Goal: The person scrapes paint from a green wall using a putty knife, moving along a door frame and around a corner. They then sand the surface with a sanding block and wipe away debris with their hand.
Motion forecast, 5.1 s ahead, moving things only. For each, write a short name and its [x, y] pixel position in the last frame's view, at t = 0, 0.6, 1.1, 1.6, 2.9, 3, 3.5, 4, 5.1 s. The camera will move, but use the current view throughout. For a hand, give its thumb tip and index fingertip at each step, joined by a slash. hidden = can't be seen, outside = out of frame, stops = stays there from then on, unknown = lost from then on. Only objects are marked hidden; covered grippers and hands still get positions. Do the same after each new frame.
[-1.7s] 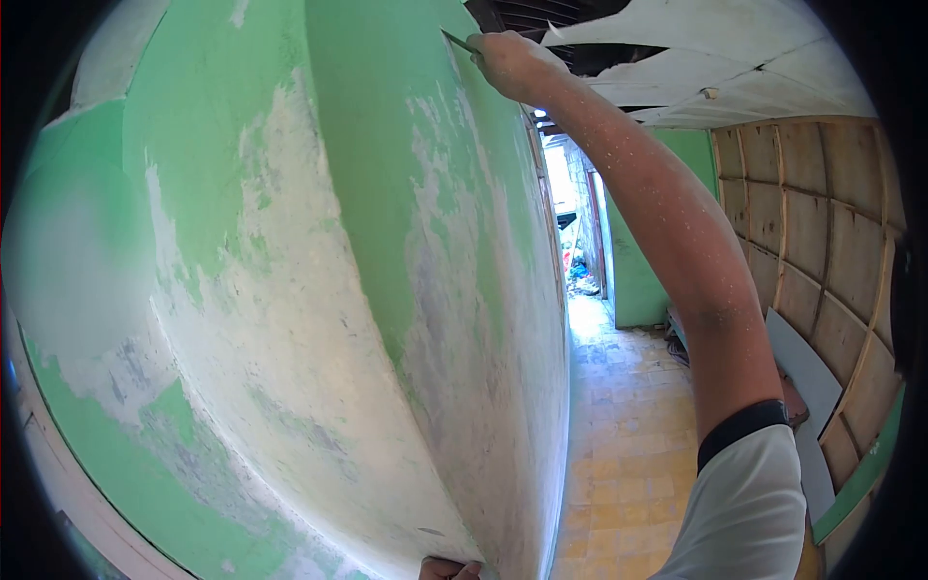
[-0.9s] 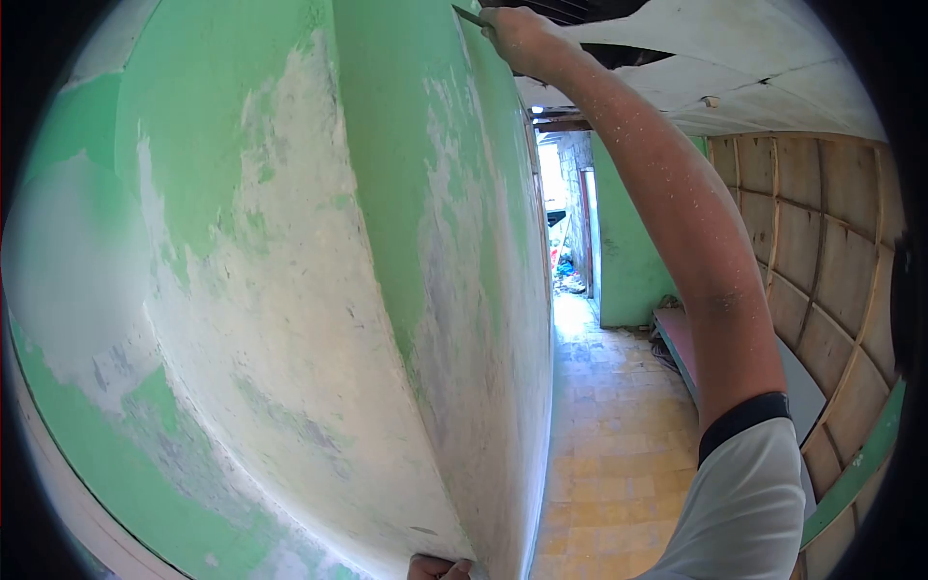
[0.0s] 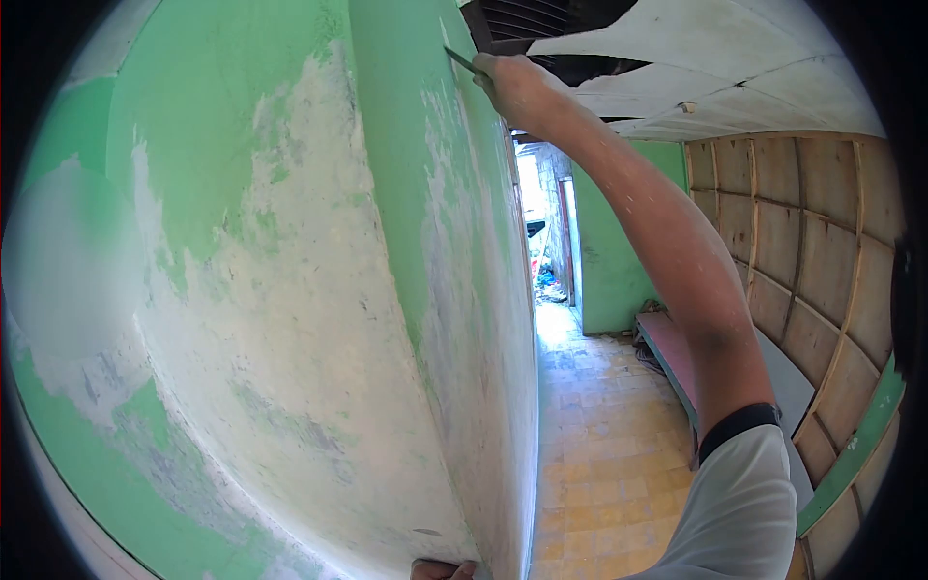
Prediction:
putty knife with green handle: [476, 70] [480, 85] [488, 112] [572, 509] [557, 564] [552, 565] [538, 505] [525, 442] [538, 280]
right hand: [481, 77]/[485, 72] [483, 91]/[486, 89] [494, 123]/[494, 116] [559, 506]/[563, 512] [554, 570]/[547, 554] [549, 574]/[541, 553] [535, 515]/[528, 474] [527, 455]/[517, 409] [518, 265]/[501, 240]

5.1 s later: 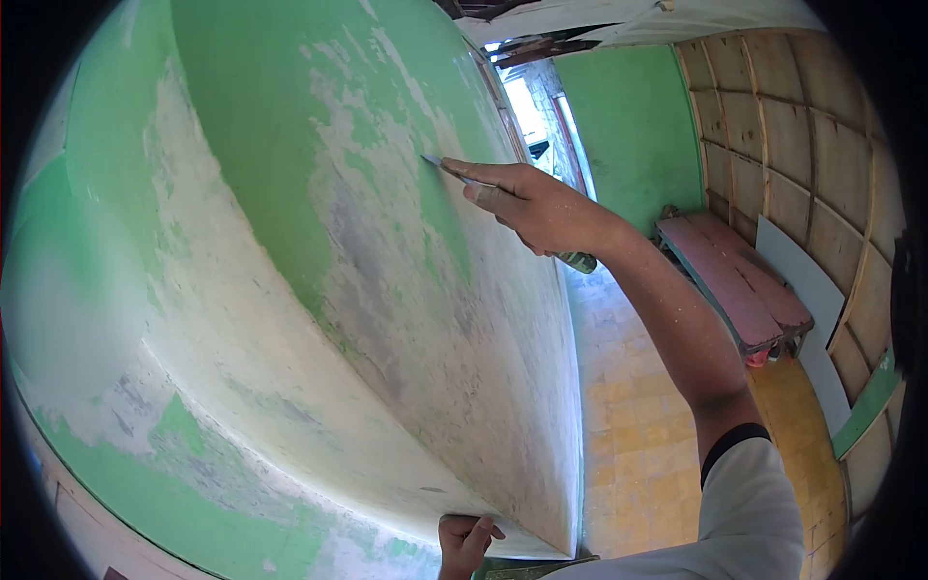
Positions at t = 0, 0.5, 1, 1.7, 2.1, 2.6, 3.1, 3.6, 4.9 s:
putty knife with green handle: [500, 200] [476, 139] [437, 50] [407, 5] outside outside outside outside outside
right hand: [469, 189]/[452, 166] [441, 122]/[427, 106] [397, 35]/[392, 32] outside outside outside outside outside outside

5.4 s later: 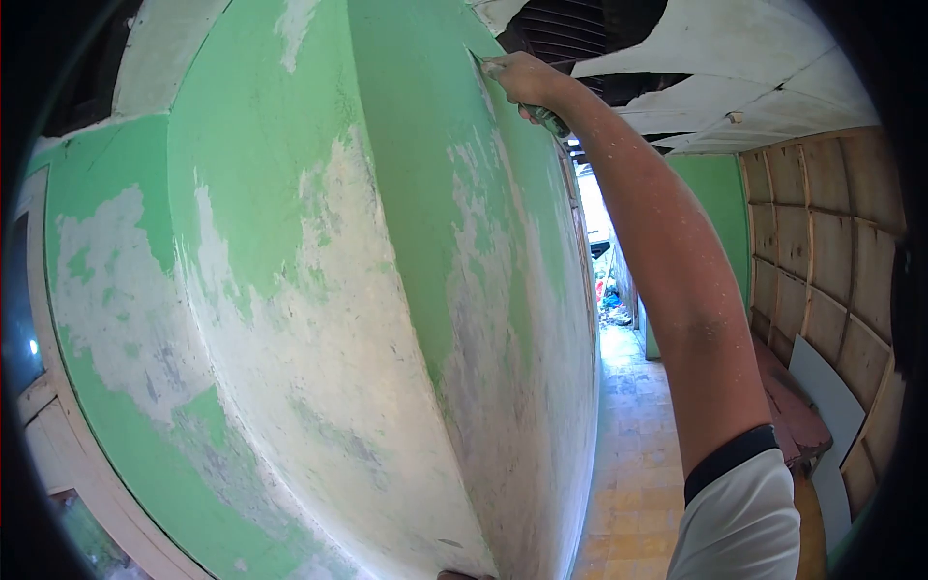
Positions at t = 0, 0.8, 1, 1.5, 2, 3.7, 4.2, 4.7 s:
putty knife with green handle: [522, 97] [524, 87] [527, 89] [525, 105] [645, 528] outside hidden hidden
left hand: [491, 575]/outside [491, 577]/outside [491, 578]/outside [486, 573]/outside [490, 578]/outside [203, 566]/[223, 566] unknown
right hand: [487, 69]/[480, 64] [487, 61]/[480, 55] [488, 64]/[481, 59] [490, 82]/[489, 68] [656, 460]/[649, 459] outside unknown

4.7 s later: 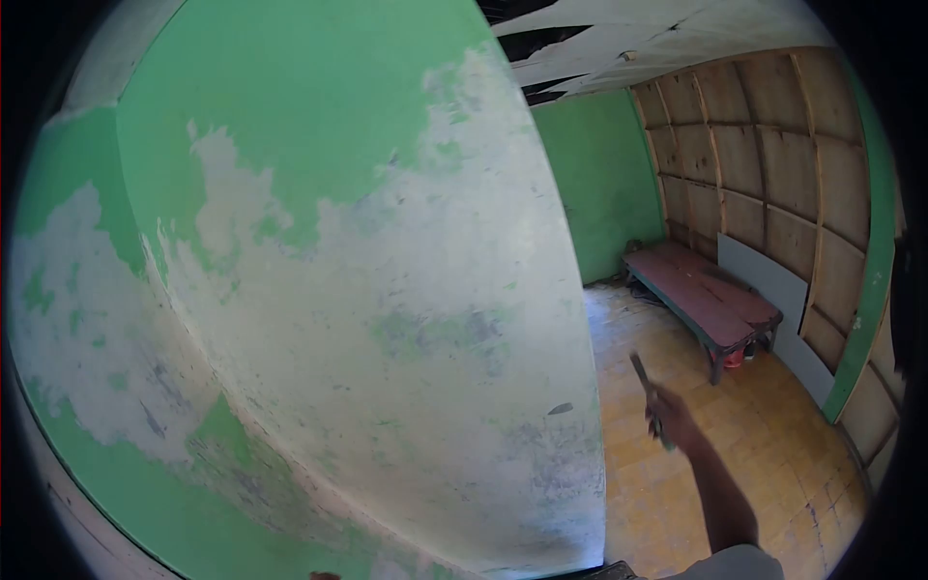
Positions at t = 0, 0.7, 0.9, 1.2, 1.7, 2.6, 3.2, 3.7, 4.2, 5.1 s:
putty knife with green handle: hidden [553, 95] [528, 64] [507, 33] [514, 37] [518, 52] [515, 46] [499, 30] [481, 7] [491, 6]

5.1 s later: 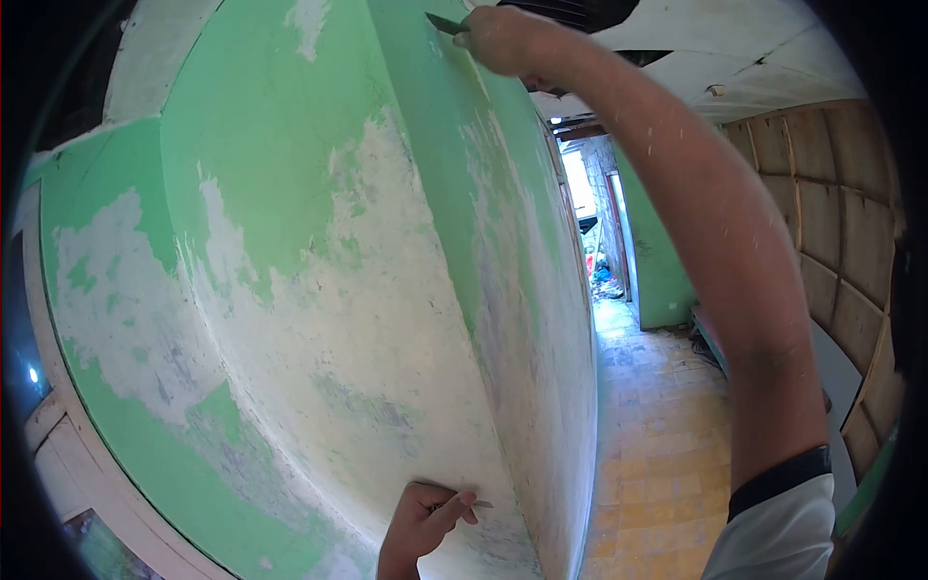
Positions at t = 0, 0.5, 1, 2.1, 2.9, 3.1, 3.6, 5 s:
putty knife with green handle: [465, 32] [465, 16] outside [476, 20] [471, 34] [529, 132] outside [287, 514]
left hand: [470, 492]/[474, 517] [471, 495]/[472, 519] [471, 491]/[474, 519] [470, 488]/[474, 518] [470, 493]/[473, 519] [469, 493]/[470, 520] [471, 492]/[471, 518] [236, 573]/[257, 579]
right hand: [468, 37]/[498, 52] [467, 18]/[492, 21] [477, 4]/[509, 22] [499, 21]/[519, 35] [468, 39]/[493, 45] [539, 155]/[546, 153] outside [289, 495]/[295, 497]

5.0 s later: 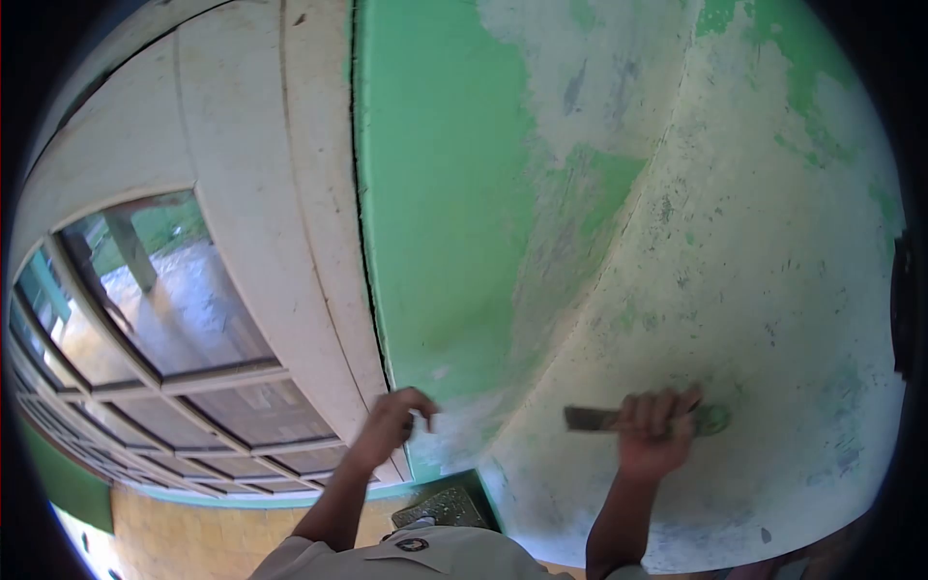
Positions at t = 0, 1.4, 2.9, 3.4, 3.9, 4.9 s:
putty knife with green handle: [645, 420] [626, 239] hidden hidden hidden hidden
left hand: [413, 394]/[433, 414] [357, 352]/[369, 377] [422, 347]/[449, 382] [395, 326]/[438, 369] [411, 341]/[459, 377] [417, 353]/[459, 386]
right hand: [694, 417]/[679, 412] [709, 253]/[690, 258] unknown

